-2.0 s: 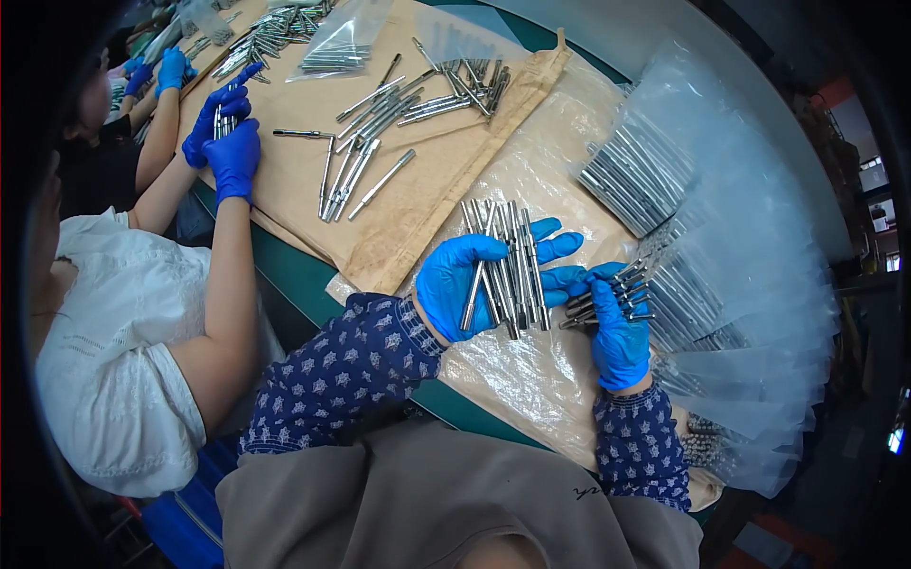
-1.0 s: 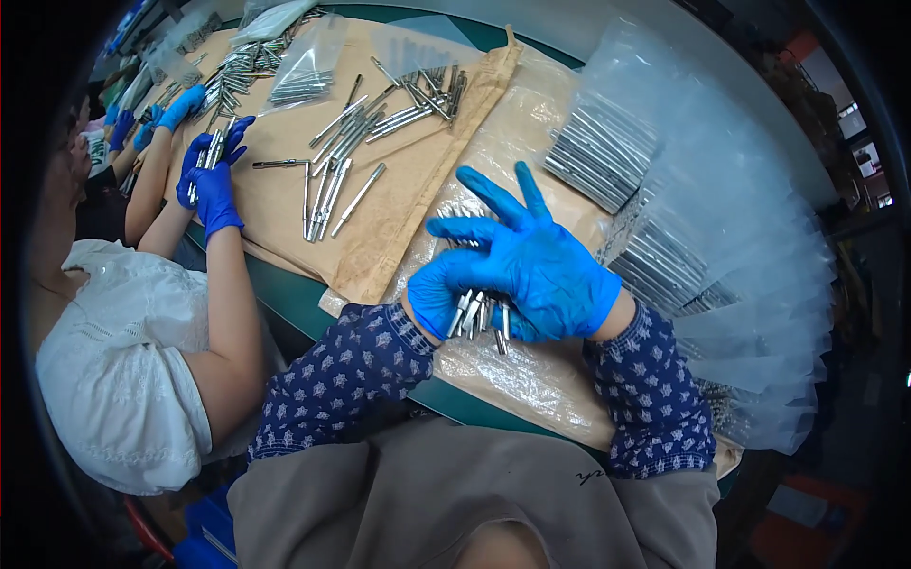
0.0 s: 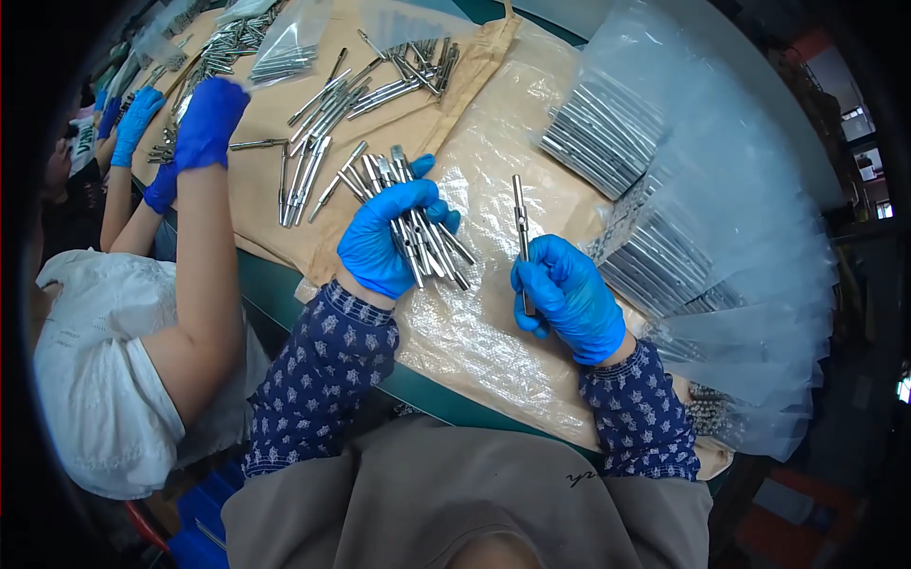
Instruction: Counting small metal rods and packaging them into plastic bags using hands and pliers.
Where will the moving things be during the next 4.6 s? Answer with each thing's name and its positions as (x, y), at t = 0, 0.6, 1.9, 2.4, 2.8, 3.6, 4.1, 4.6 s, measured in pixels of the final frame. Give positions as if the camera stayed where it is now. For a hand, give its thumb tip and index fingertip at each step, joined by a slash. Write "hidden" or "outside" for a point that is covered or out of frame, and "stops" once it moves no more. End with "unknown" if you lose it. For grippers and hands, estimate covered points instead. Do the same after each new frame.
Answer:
bundle of metal rods: (413, 220) (429, 230) (493, 253) (507, 253) (518, 262) (517, 264) (527, 269) (586, 350)
left hand: (411, 187)/(427, 161) (439, 201)/(454, 179) (524, 273)/(527, 246) (527, 277)/(536, 245) (535, 283)/(545, 249) (533, 287)/(544, 257) (551, 307)/(560, 277) (576, 364)/(602, 345)

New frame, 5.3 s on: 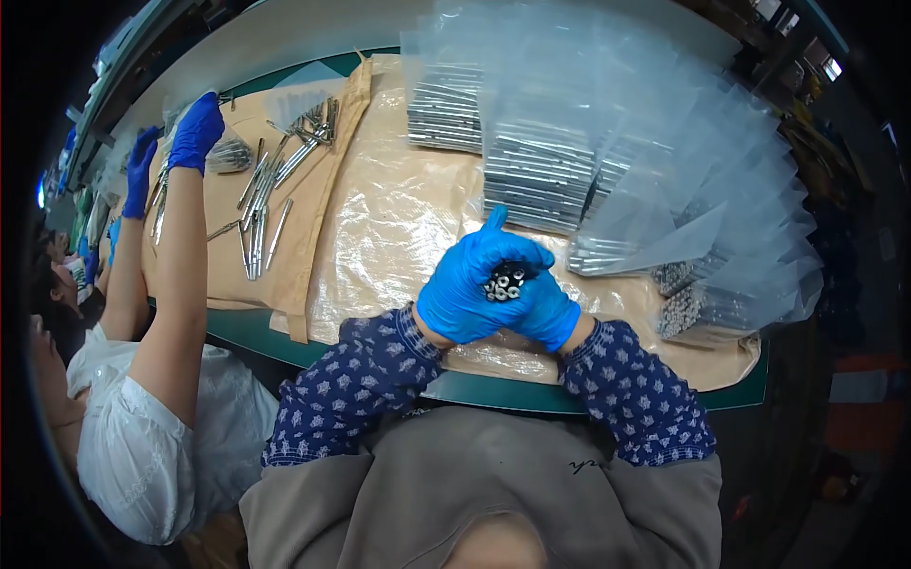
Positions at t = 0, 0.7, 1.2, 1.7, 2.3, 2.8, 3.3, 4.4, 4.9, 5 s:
bundle of metal rods: (504, 282) (509, 261) (509, 266) (509, 272) (506, 266) (503, 261) (544, 272) hidden hidden hidden
left hand: (532, 295)/(539, 254) (534, 298)/(558, 217) (544, 297)/(556, 247) (531, 278)/(554, 237) (539, 280)/(552, 237) (539, 299)/(555, 245) (536, 234)/(557, 172) (617, 190)/(627, 186) (504, 245)/(519, 224) (463, 235)/(473, 223)
right hand: (475, 301)/(470, 265) (474, 293)/(467, 254) (479, 301)/(466, 263) (470, 297)/(470, 251) (468, 294)/(473, 239) (480, 297)/(470, 258) (504, 309)/(500, 290) (661, 208)/(647, 183) (517, 316)/(501, 305) (444, 240)/(433, 230)

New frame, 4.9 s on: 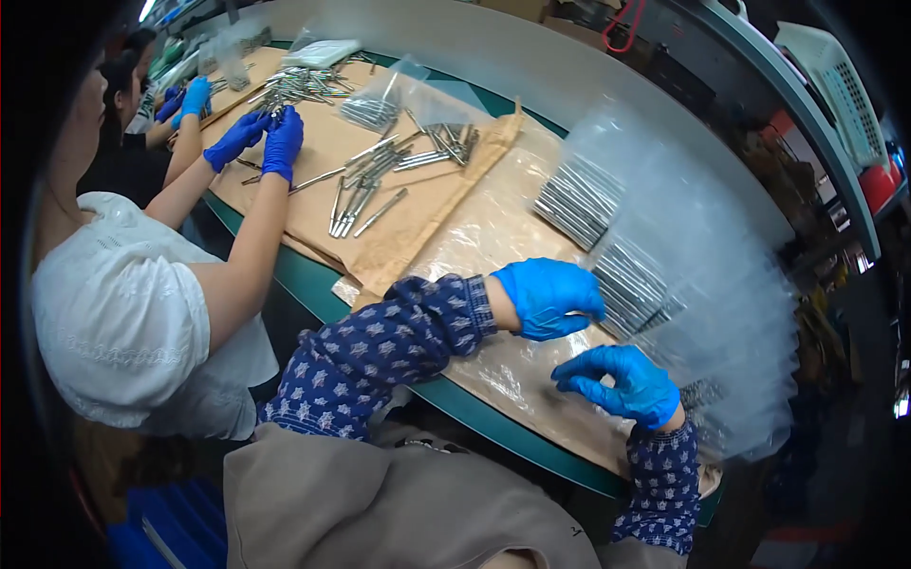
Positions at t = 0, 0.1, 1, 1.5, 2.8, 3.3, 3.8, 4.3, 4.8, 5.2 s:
second bundle of metal rods: hidden hidden (431, 178) (399, 153) (346, 197) (376, 231) (516, 163) (431, 196) (450, 180) (443, 180)
left hand: (583, 322)/(599, 312) (547, 300)/(556, 294) (538, 337)/(545, 330) (539, 335)/(540, 333) (541, 332)/(543, 327) (532, 332)/(539, 334) (480, 167)/(533, 177) (427, 158)/(452, 161) (467, 182)/(458, 173) (472, 179)/(463, 177)
right hand: (576, 380)/(564, 368) (550, 297)/(541, 285) (437, 175)/(434, 173) (400, 165)/(396, 154) (369, 211)/(334, 211) (389, 222)/(381, 221) (469, 172)/(481, 163) (449, 220)/(426, 197) (444, 111)/(438, 102) (405, 180)/(399, 175)

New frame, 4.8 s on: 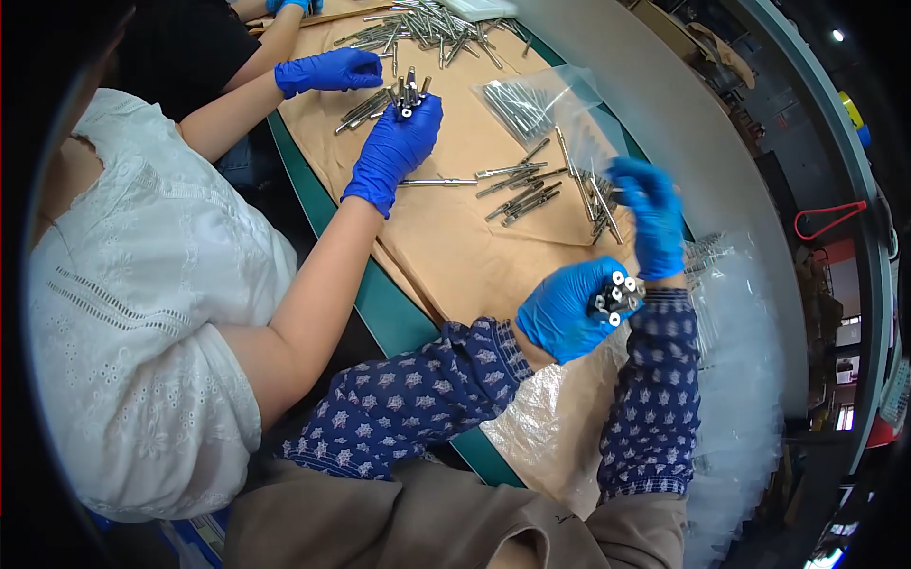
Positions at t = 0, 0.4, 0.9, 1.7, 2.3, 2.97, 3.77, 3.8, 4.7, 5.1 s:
second bundle of metal rods: (615, 297) (607, 291) (565, 281) (545, 265) (548, 266) (567, 277) (570, 294) (570, 295) (568, 292) (564, 289)
handful of metal rods: hidden hidden hidden hidden (601, 204) (601, 204) (596, 209) (596, 211) (591, 183) (631, 261)
left hand: (631, 311)/(627, 297) (638, 312)/(629, 302) (597, 255)/(599, 252) (572, 239)/(581, 248) (550, 223)/(567, 224) (586, 253)/(586, 245) (594, 273)/(594, 266) (595, 274)/(594, 267) (592, 275)/(594, 266) (590, 270)/(589, 261)
right hand: (628, 187)/(624, 169) (533, 219)/(528, 208) (513, 182)/(507, 170) (460, 198)/(456, 186) (561, 228)/(557, 224) (649, 188)/(635, 194) (593, 192)/(597, 208) (593, 188)/(599, 203) (594, 195)/(598, 194) (618, 264)/(614, 267)

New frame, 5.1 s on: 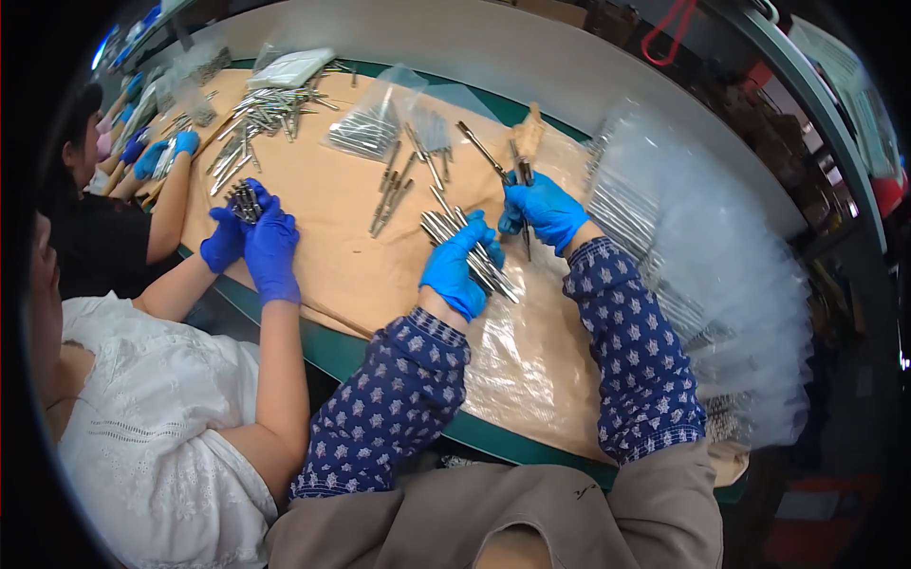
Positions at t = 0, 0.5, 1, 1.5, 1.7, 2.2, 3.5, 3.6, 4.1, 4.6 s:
second bundle of metal rods: (468, 252) (527, 265) (511, 260) (527, 269) (558, 299) (588, 343) (604, 371) (604, 373) (609, 360) (586, 355)
handful of metal rods: (520, 192) (587, 275) (501, 434) (613, 376) (636, 347) (631, 351) hidden hidden hidden hidden
left hand: (478, 223)/(477, 216) (539, 240)/(536, 232) (524, 232)/(521, 227) (549, 249)/(547, 238) (585, 296)/(583, 276) (610, 359)/(608, 329) (606, 405)/(612, 364) (602, 409)/(612, 364) (612, 380)/(617, 352) (602, 361)/(608, 338)
right hand: (507, 202)/(507, 206) (566, 291)/(565, 279) (510, 446)/(514, 420) (593, 382)/(594, 363) (614, 344)/(618, 329) (611, 350)/(614, 334) (595, 397)/(614, 299) (605, 394)/(612, 302) (626, 376)/(635, 313) (690, 334)/(684, 326)

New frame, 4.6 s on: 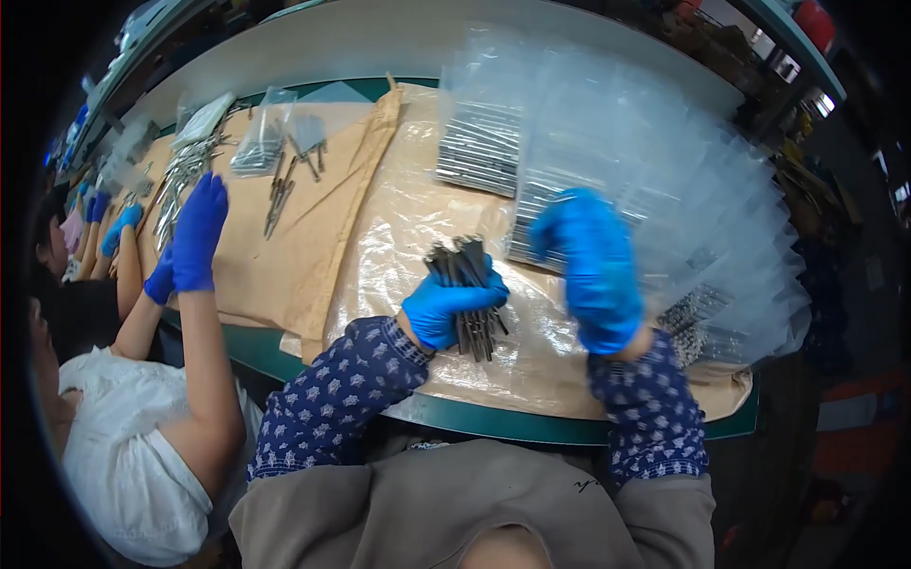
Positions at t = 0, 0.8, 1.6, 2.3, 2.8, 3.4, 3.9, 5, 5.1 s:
second bundle of metal rods: (468, 294) (484, 289) (487, 282) (508, 292) (492, 287) (500, 291) (491, 286) (508, 275) (513, 281)
left hand: (488, 296)/(493, 270) (480, 294)/(496, 271) (520, 288)/(512, 259) (542, 285)/(552, 263) (518, 291)/(526, 263) (524, 288)/(539, 257) (525, 283)/(535, 259) (539, 285)/(542, 244) (539, 295)/(543, 255)
right hand: (550, 230)/(541, 222) (462, 332)/(453, 226) (491, 277)/(470, 249) (468, 304)/(469, 264) (467, 310)/(462, 259) (459, 305)/(464, 261) (463, 293)/(466, 254) (472, 296)/(473, 251) (468, 301)/(470, 255)

